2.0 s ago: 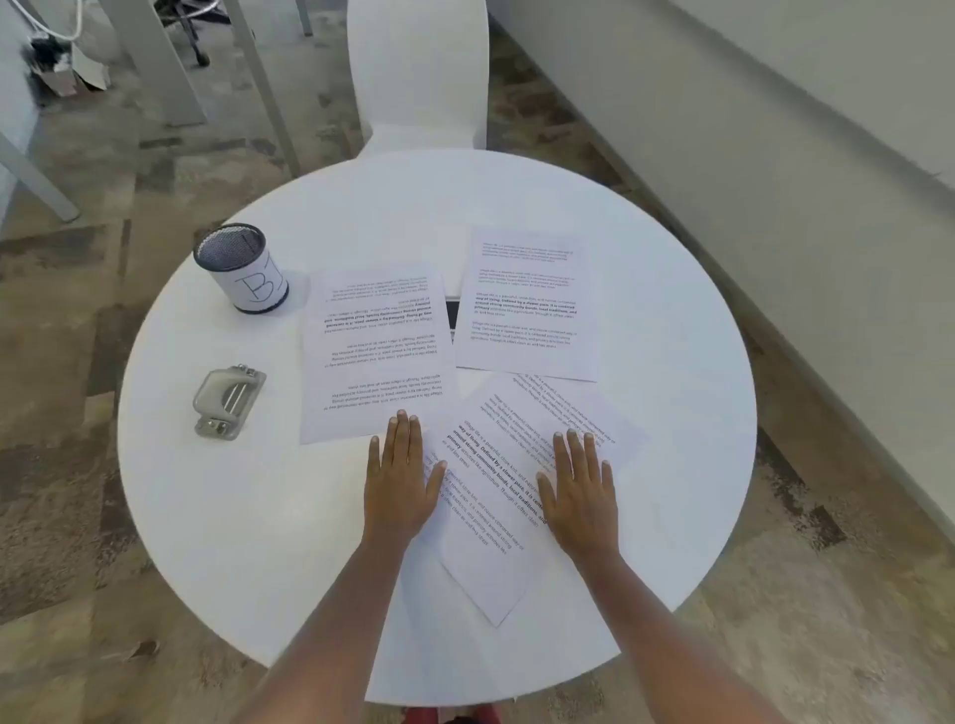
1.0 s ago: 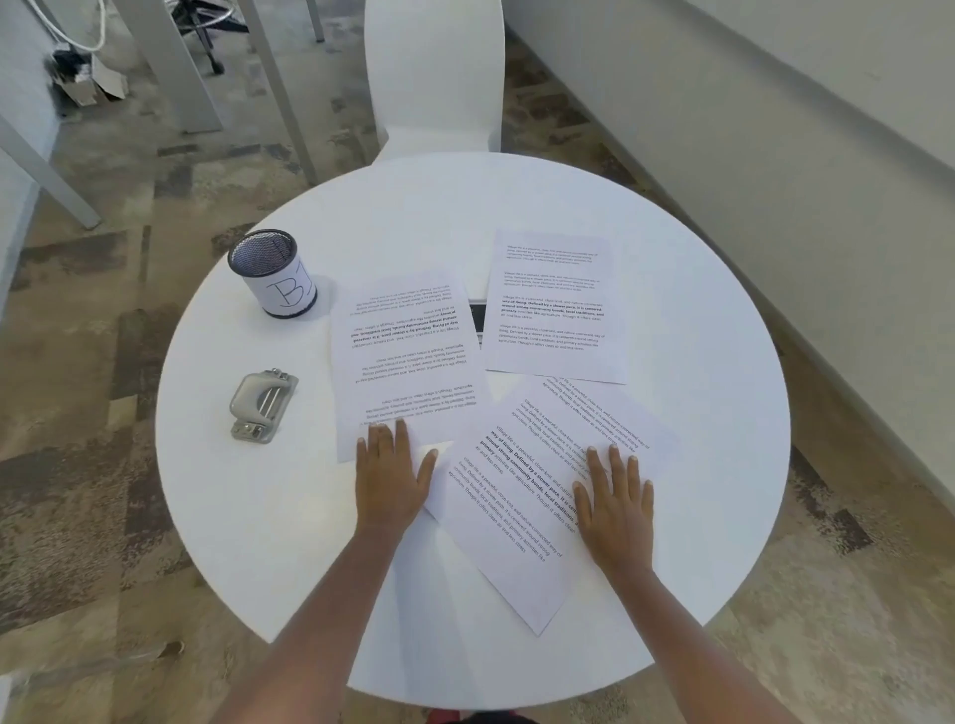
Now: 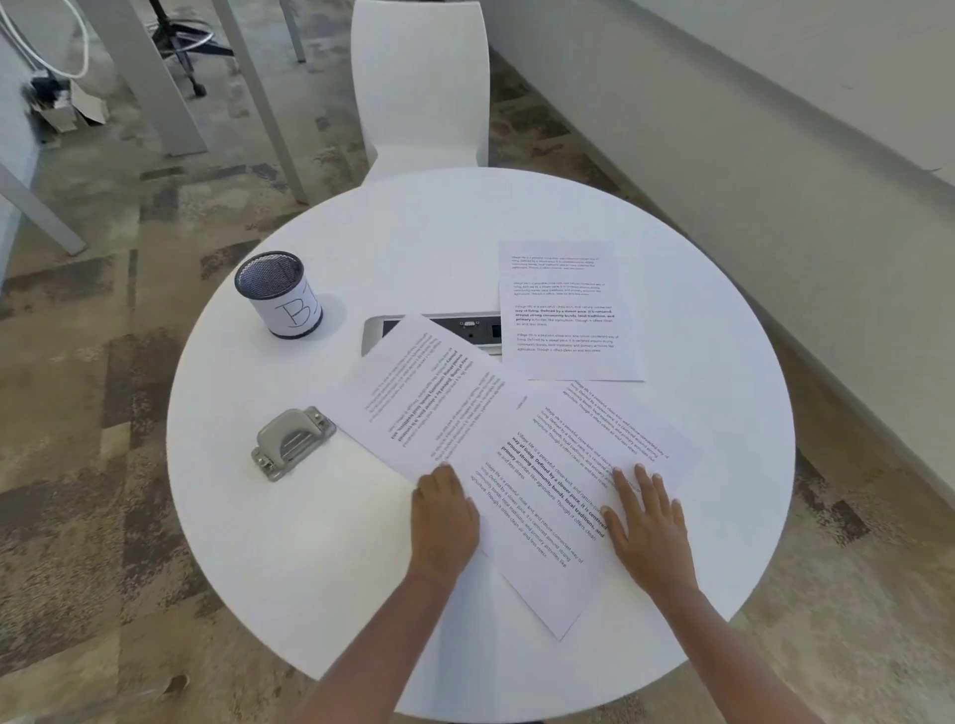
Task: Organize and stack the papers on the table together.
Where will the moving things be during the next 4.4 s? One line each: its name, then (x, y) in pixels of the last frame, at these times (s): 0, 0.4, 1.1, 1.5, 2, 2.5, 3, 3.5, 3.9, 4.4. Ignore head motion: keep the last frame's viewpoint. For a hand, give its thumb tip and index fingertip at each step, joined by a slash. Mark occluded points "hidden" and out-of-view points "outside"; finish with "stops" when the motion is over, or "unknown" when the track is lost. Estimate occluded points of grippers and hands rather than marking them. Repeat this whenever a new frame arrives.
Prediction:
printed paper sheet: (433, 397) (455, 402) (476, 407) (428, 322) (378, 402) (468, 432) (488, 443) (505, 456) (509, 454) (503, 466)
printed paper sheet: (567, 487) (594, 493) (594, 490) (540, 493) (514, 477) (552, 505) (587, 511) (511, 582) (510, 576) hidden
left hand: (471, 507)/(438, 478) (440, 443)/(435, 423) (404, 414)/(376, 403) (342, 322)/(337, 305) (377, 471)/(366, 458) (481, 528)/(463, 504) (525, 528)/(544, 568) (458, 472)/(444, 439) (457, 431)/(446, 405) (468, 341)/(455, 312)
right hand: (611, 501)/(621, 470) (636, 518)/(651, 478) (633, 509)/(652, 477) (570, 484)/(586, 503) (546, 502)/(561, 492) (552, 463)/(559, 427) (577, 451)/(612, 428) (562, 443)/(589, 424) (570, 410)/(582, 386) (561, 308)/(566, 286)

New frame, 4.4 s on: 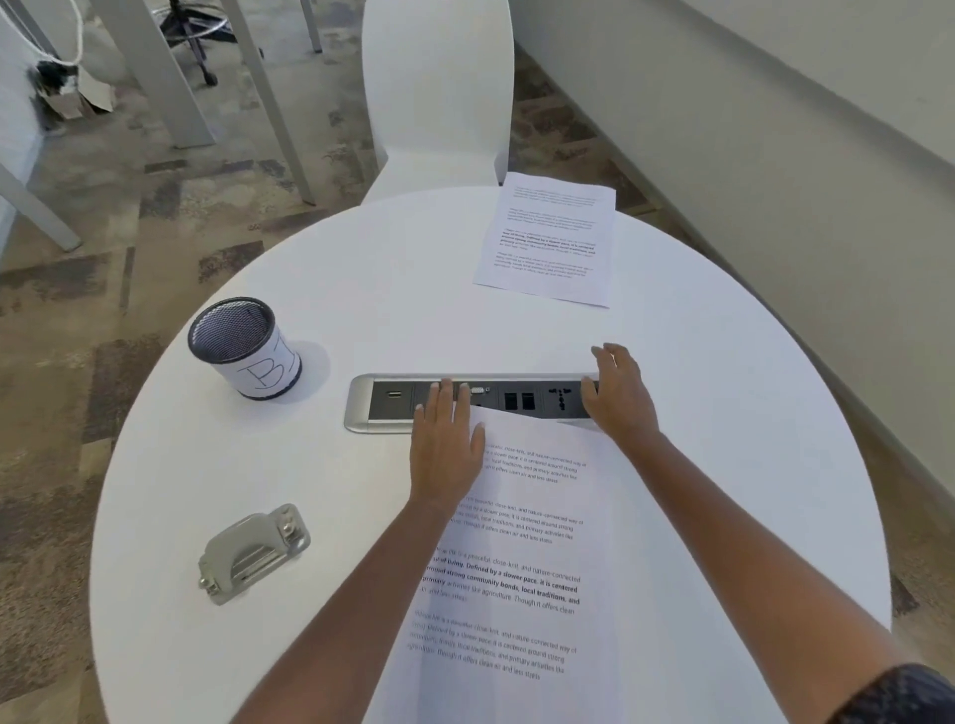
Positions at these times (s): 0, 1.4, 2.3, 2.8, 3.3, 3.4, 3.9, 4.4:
printed paper sheet: (551, 239) (545, 287) (554, 279) (538, 452) (534, 591) (532, 590) (517, 588) (522, 604)
left hand: (475, 419)/(460, 379) (475, 385)/(457, 360) (475, 382)/(462, 363) (388, 409)/(422, 425) (417, 522)/(405, 529) (416, 538)/(402, 549) (448, 575)/(407, 558) (445, 577)/(397, 546)
right hand: (593, 378)/(598, 349) (585, 369)/(595, 332) (620, 341)/(611, 331) (607, 624)/(593, 572) (605, 663)/(601, 632) (651, 655)/outside (599, 604)/(617, 625) (584, 615)/(603, 587)

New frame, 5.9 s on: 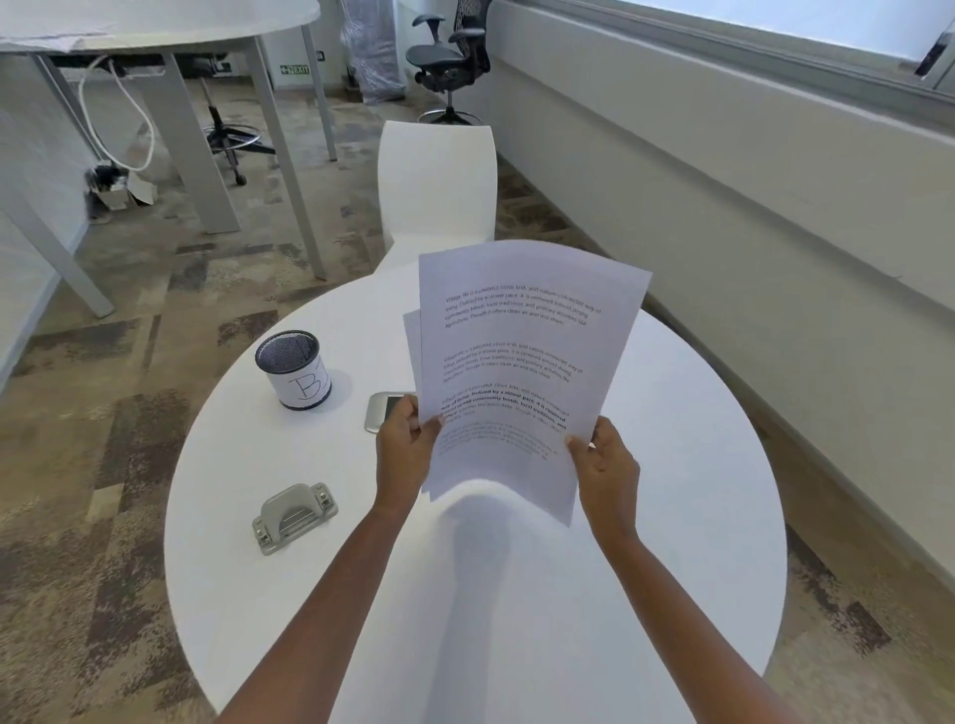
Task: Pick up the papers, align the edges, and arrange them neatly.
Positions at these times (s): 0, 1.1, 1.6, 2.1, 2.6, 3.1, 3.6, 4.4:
printed paper sheet: (515, 381) (539, 432) (522, 447) (516, 470) (512, 463) (515, 465) (537, 467) (516, 444)
left hand: (439, 418)/(437, 406) (459, 416)/(462, 402) (422, 429)/(428, 427) (423, 491)/(423, 477) (427, 515)/(426, 506) (411, 495)/(390, 471) (476, 455)/(487, 436) (456, 469)/(458, 465)
right hand: (575, 438)/(570, 419) (621, 397)/(595, 397) (642, 442)/(643, 435) (609, 484)/(607, 479) (592, 517)/(594, 535) (623, 494)/(618, 490) (651, 411)/(623, 408) (598, 470)/(585, 458)

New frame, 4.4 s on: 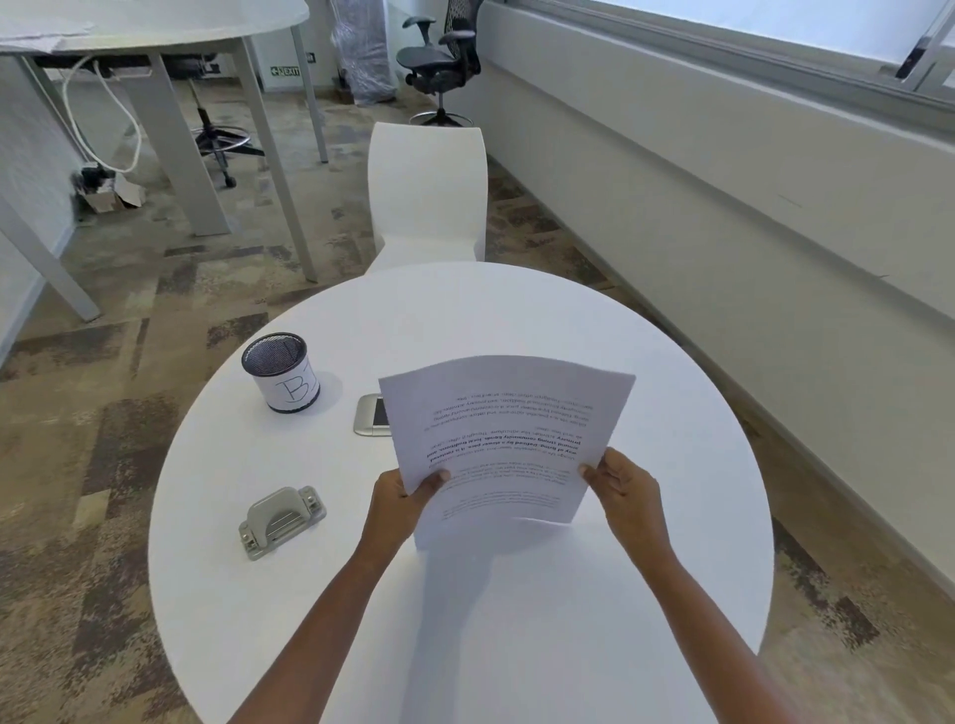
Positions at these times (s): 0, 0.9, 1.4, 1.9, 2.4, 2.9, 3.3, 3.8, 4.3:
printed paper sheet: (504, 445) (535, 441) (520, 473) (523, 468) (519, 477) (555, 454) (549, 436) (530, 422) (502, 451)
left hand: (444, 471)/(446, 467) (455, 414)/(410, 339) (439, 432)/(458, 424) (415, 444)/(423, 439) (408, 481)/(408, 464) (475, 453)/(451, 376) (471, 434)/(484, 439) (436, 433)/(444, 432) (434, 490)/(435, 478)
right hand: (585, 470)/(573, 458) (633, 421)/(608, 417) (639, 433)/(626, 430) (638, 473)/(634, 453) (625, 502)/(615, 489) (669, 397)/(650, 397) (661, 375)/(658, 351) (583, 482)/(581, 477) (572, 499)/(563, 496)

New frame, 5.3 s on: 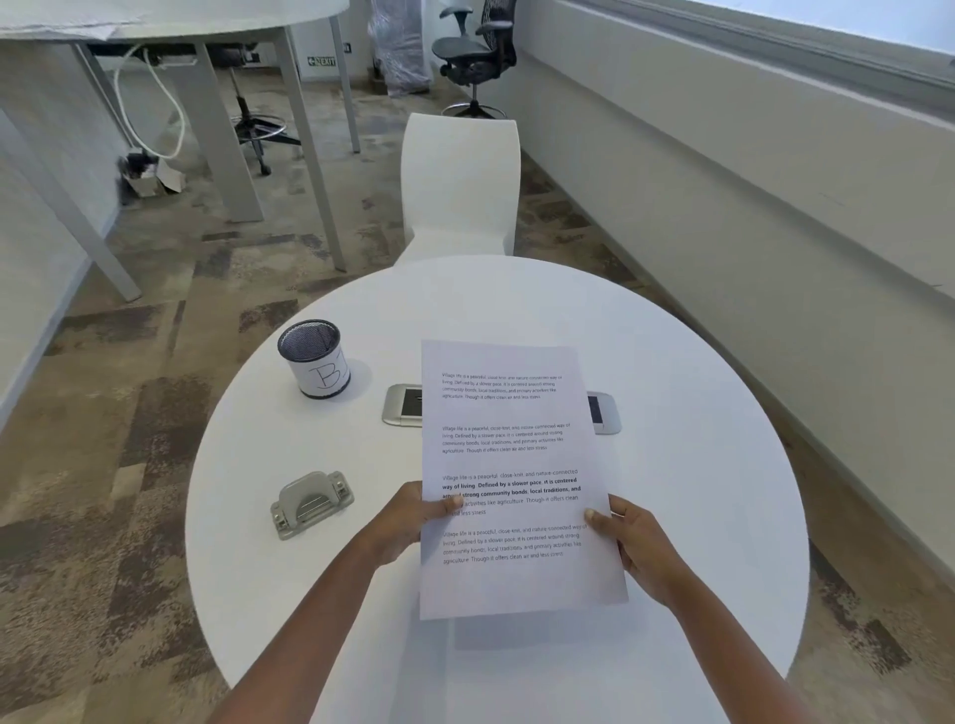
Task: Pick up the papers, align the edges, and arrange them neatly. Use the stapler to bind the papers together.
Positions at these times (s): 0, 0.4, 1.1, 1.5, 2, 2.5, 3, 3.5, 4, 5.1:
printed paper sheet: (510, 470) (508, 479) (535, 522) (556, 539) (543, 503) (538, 494) (545, 491) (552, 497) (555, 500) (561, 511)
gray metal hole punch: (310, 503) (310, 503) (314, 502) (313, 512) (375, 478) (419, 472) (442, 479) (449, 486) (454, 486) (460, 497)
left hand: (463, 500)/(472, 492) (460, 506)/(467, 496) (297, 494)/(296, 491) (326, 504)/(304, 501) (371, 468)/(376, 474) (419, 458)/(424, 466) (441, 467)/(447, 468) (449, 473)/(456, 477) (452, 474)/(456, 479) (458, 485)/(460, 490)
right hand: (582, 514)/(570, 501) (571, 500)/(561, 491) (593, 529)/(584, 518) (615, 559)/(610, 551) (607, 531)/(600, 519) (610, 509)/(603, 498) (614, 506)/(607, 494) (620, 515)/(615, 502) (624, 519)/(619, 505) (626, 530)/(620, 516)

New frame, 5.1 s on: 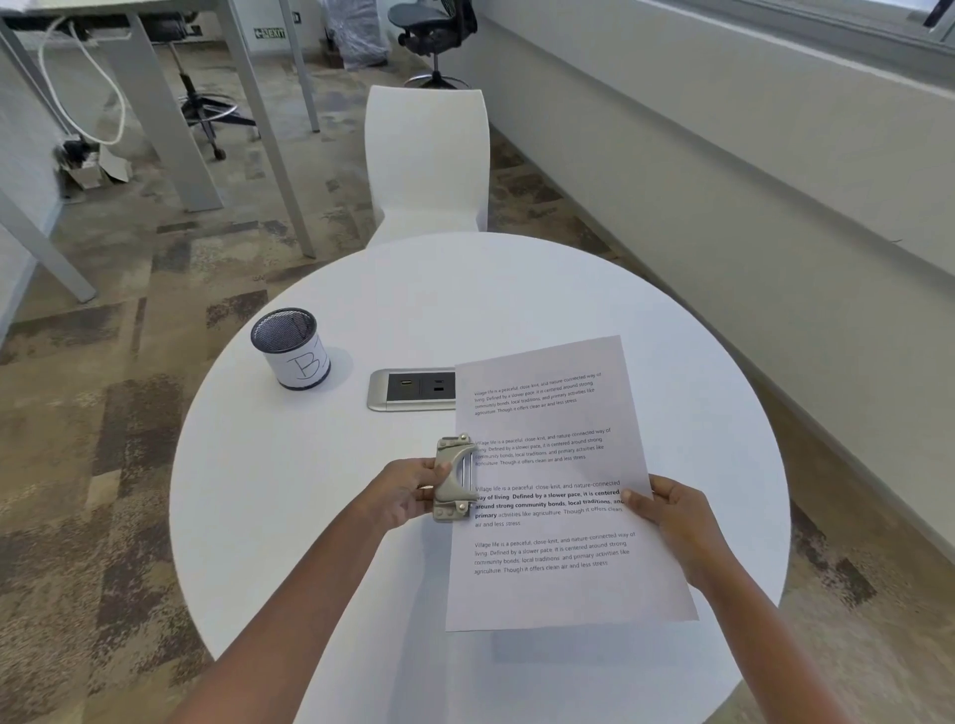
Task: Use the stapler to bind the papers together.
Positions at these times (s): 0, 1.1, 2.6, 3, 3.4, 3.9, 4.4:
printed paper sheet: (555, 484) (605, 480) (624, 498) (644, 506) (670, 511) (701, 490) (701, 468)
gray metal hole punch: (454, 478) (361, 475) (341, 478) stops
left hand: (450, 466)/(453, 471) (364, 463)/(364, 460) (336, 478)/(317, 469) (444, 472)/(440, 446) (557, 519)/(565, 515) (621, 508)/(628, 506) (624, 488)/(642, 485)
right hand: (620, 497)/(613, 483) (667, 504)/(660, 493) (689, 529)/(680, 513) (709, 533)/(703, 519) (734, 533)/(730, 523) (759, 498)/(751, 490) (752, 471)/(751, 465)

